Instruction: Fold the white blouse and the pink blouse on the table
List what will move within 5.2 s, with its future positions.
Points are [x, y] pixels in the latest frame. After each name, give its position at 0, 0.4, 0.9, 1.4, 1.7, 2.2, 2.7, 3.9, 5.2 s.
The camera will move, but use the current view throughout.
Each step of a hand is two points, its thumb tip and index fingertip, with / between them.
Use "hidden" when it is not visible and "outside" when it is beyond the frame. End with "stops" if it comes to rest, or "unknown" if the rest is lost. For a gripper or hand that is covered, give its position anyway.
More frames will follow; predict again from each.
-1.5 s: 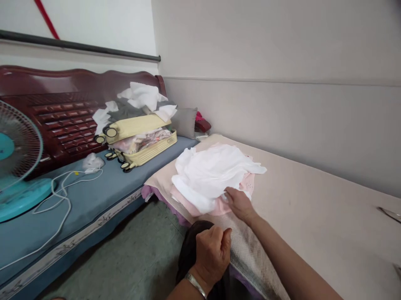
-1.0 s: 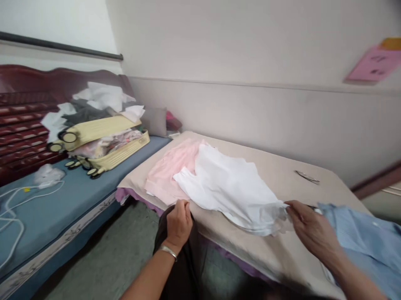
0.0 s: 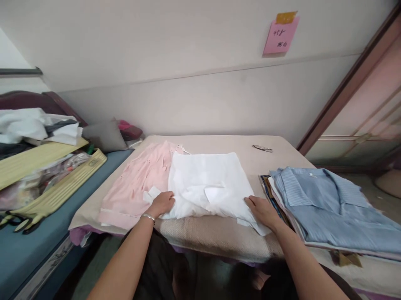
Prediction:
white blouse: [206, 185] [203, 182] [201, 182] [202, 182] [203, 183] [207, 182] [211, 178] [213, 177] [206, 183]
left hand: [172, 198]/[173, 200] [186, 188]/[186, 194] [184, 200]/[181, 195] [177, 200]/[181, 194] [178, 201]/[180, 199] [184, 198]/[183, 197] [181, 194]/[177, 192] [175, 192]/[171, 189] [178, 192]/[180, 191]
right hand: [246, 197]/[249, 206] [242, 191]/[243, 190] [231, 201]/[233, 195] [247, 196]/[247, 194] [249, 206]/[249, 201] [244, 198]/[246, 198] [249, 202]/[249, 202] [248, 210]/[251, 209] [247, 205]/[246, 207]

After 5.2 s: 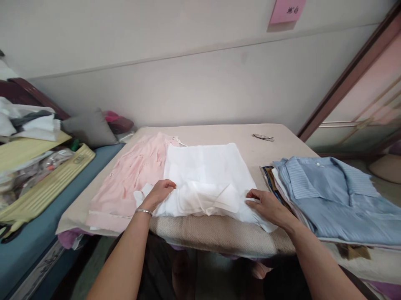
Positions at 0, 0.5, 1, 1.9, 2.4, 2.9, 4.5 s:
white blouse: [206, 180] [205, 179] [206, 184] hidden hidden hidden [214, 81]
left hand: [174, 189]/[177, 188] [176, 193]/[177, 193] [162, 195]/[161, 199] unknown
right hand: [249, 201]/[249, 202] [247, 203]/[247, 203] [269, 210]/[266, 209] unknown

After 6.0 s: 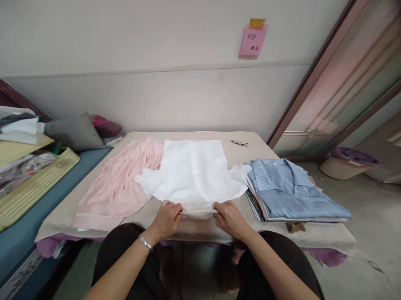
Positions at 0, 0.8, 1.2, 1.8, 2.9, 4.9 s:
white blouse: [194, 175] [193, 174] [189, 172] [188, 164] [194, 165] [200, 170]
left hand: [180, 213]/[181, 215] [159, 196]/[156, 195] [154, 188]/[152, 189] [157, 186]/[154, 179] [173, 200]/[173, 180] [171, 201]/[171, 198]
right hand: [217, 212]/[216, 213] [220, 206]/[218, 208] [174, 200]/[175, 197] [161, 155]/[166, 152] [168, 146]/[171, 146] [184, 145]/[188, 143]

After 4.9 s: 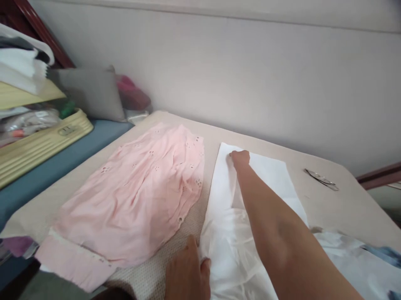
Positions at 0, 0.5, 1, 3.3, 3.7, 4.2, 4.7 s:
white blouse: [257, 212] [252, 209] [256, 230] [281, 228] [269, 229] [279, 235] [276, 230]
left hand: [200, 262]/[197, 249] [199, 267]/[197, 251] [199, 258]/[194, 253] [295, 181]/[288, 173] [307, 200]/[298, 191] [294, 183]/[295, 181] [287, 208]/[285, 203]

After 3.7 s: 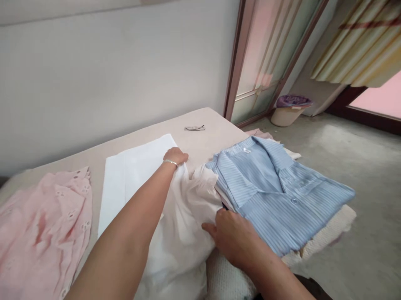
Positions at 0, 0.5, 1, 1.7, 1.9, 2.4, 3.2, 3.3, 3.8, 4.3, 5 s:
white blouse: [157, 212] [152, 218] [154, 213] [148, 209] [142, 211] [143, 215] [133, 236] [135, 232] [130, 233] [133, 232] [139, 228]
left hand: [186, 158]/[181, 156] [168, 156]/[166, 154] [169, 180]/[167, 177] [184, 156]/[181, 152] unknown
right hand: [208, 227]/[217, 228] [210, 215]/[207, 217] [209, 225]/[214, 227] [194, 237]/[185, 238] [174, 247]/[168, 247] [154, 267]/[155, 264] [174, 273]/[157, 256] [178, 275]/[162, 262] [187, 265]/[177, 247] [196, 268]/[192, 242] [182, 245]/[190, 237]

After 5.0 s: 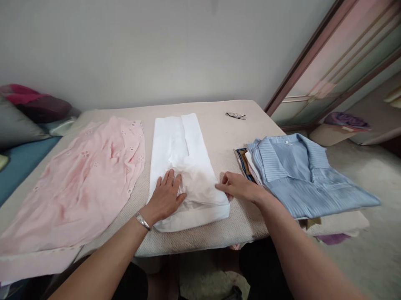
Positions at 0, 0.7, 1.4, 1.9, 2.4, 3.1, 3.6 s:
left hand: [183, 193]/[180, 176] [170, 181]/[173, 177] [193, 202]/[192, 183] [157, 169]/[159, 164] [150, 178]/[151, 179] [149, 179]/[151, 177] [161, 172]/[165, 164]
right hand: [217, 188]/[223, 186] [220, 199]/[220, 188] [214, 171]/[215, 177] [193, 185]/[192, 170] [189, 194]/[187, 180] [169, 231]/[160, 224] [173, 222]/[167, 207]

